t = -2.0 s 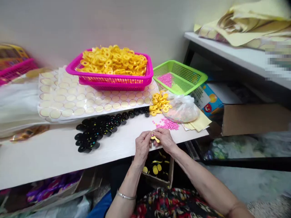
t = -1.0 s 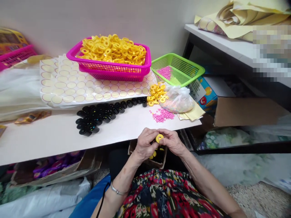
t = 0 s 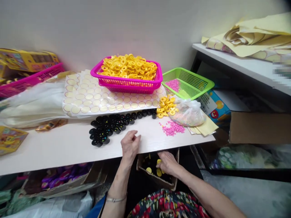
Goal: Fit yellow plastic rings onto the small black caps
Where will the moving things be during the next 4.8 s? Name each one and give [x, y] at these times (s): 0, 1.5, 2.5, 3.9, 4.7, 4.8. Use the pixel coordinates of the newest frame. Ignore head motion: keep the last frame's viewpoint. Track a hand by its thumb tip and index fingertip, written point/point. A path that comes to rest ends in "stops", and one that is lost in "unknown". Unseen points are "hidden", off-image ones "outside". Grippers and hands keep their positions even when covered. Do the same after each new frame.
left hand: [140, 137]/[139, 134] [158, 136]/[155, 131] [158, 138]/[159, 134] [160, 139]/[155, 130] [148, 136]/[149, 134] [147, 137]/[149, 133]
right hand: [158, 166]/[158, 160] [180, 135]/[179, 138] [157, 132]/[157, 136] [161, 124]/[161, 126] [168, 132]/[165, 134] [168, 127]/[165, 129]

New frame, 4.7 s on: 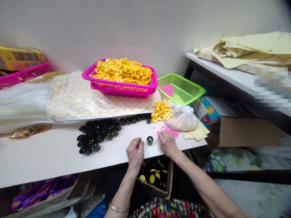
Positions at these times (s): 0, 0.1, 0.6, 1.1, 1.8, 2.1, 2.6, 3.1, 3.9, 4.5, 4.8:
yellow plastic ring: hidden hidden hidden hidden [154, 153] [153, 146] [151, 139] [152, 141] [151, 140] [151, 139] [153, 140]
left hand: [143, 143]/[144, 140] [142, 143]/[144, 139] [145, 146]/[147, 139] [145, 145]/[147, 140] [153, 153]/[151, 149] [151, 146]/[149, 143] [150, 136]/[150, 136] [151, 136]/[152, 138] [151, 135]/[151, 139] [150, 140]/[149, 135] [158, 145]/[155, 140]
right hand: [163, 138]/[160, 139] [163, 132]/[160, 134] [155, 121]/[156, 119] [157, 121]/[156, 121] [153, 157]/[154, 150] [150, 151]/[151, 144] [149, 143]/[150, 140] [152, 134]/[150, 139] [150, 138]/[149, 138] [154, 136]/[152, 138] [160, 143]/[157, 141]

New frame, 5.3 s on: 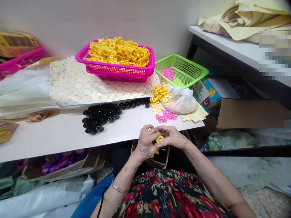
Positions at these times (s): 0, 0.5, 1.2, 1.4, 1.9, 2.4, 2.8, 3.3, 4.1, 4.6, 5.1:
small black cap: hidden hidden hidden [87, 129] [98, 132] [146, 124] [147, 124] [148, 124] [148, 125] stops
left hand: [162, 141]/[164, 138] [157, 144]/[159, 141] [92, 137]/[81, 134] unknown
right hand: [160, 147]/[153, 132] [154, 148]/[149, 136] [148, 142]/[148, 141] [151, 146]/[151, 144] [167, 122]/[165, 124] [167, 121]/[166, 124] [168, 125]/[167, 127] [168, 123]/[167, 126] [166, 123]/[165, 125] [150, 123]/[150, 126] [148, 126]/[147, 128]

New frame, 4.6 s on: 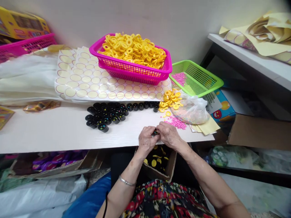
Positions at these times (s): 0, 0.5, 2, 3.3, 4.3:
yellow plastic ring: [168, 114] [168, 114] [159, 140] [157, 133] [166, 146]
left hand: [157, 135]/[158, 131] [158, 135]/[158, 133] [159, 137]/[158, 137] [158, 128]/[157, 131] [171, 154]/[169, 142]
right hand: [159, 130]/[159, 134] [157, 133]/[156, 135] [160, 143]/[156, 140] [160, 127]/[157, 130] [169, 132]/[165, 140]

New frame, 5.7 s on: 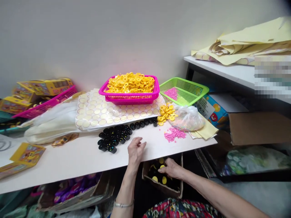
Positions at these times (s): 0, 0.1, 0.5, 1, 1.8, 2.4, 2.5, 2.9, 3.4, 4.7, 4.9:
small black cap: hidden hidden [154, 121] [155, 122] [158, 142] stops
yellow plastic ring: hidden hidden hidden hidden hidden hidden hidden hidden hidden [165, 121] [160, 127]
left hand: [146, 143]/[145, 140] [145, 136]/[145, 134] [157, 124]/[154, 123] [158, 124]/[156, 123] [159, 146]/[159, 142] [162, 145]/[160, 143] [161, 145]/[160, 143] [160, 146]/[160, 144] [160, 146]/[160, 143] [161, 147]/[156, 138] [153, 137]/[153, 136]
right hand: [160, 172]/[162, 170] [159, 171]/[161, 167] [175, 147]/[175, 150] [178, 142]/[175, 145] [178, 139]/[178, 143] [168, 139]/[167, 141] [163, 140]/[162, 143] [161, 142]/[160, 145] [160, 140]/[159, 143] [169, 121]/[168, 122] [164, 127]/[163, 129]

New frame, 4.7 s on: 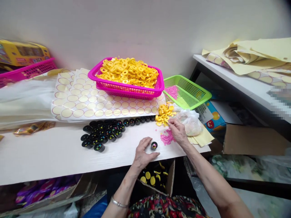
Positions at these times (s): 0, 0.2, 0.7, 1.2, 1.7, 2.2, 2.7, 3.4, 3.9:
yellow plastic ring: [165, 123] [160, 130] [158, 151] [154, 145] [157, 143] [154, 147] [154, 145] [165, 160] [163, 162]
left hand: [157, 152]/[153, 140] [151, 142]/[151, 139] [156, 152]/[156, 153] [153, 143]/[153, 144] [154, 142]/[156, 144] [154, 141]/[155, 144] [159, 150]/[158, 145] [165, 163]/[169, 159] [167, 167]/[166, 162]
right hand: [170, 124]/[168, 125] [165, 132]/[163, 133] [159, 154]/[157, 147] [154, 148]/[152, 146] [154, 145]/[153, 144] [155, 140]/[154, 144] [157, 140]/[155, 144] [165, 167]/[159, 152] [161, 169]/[157, 158]

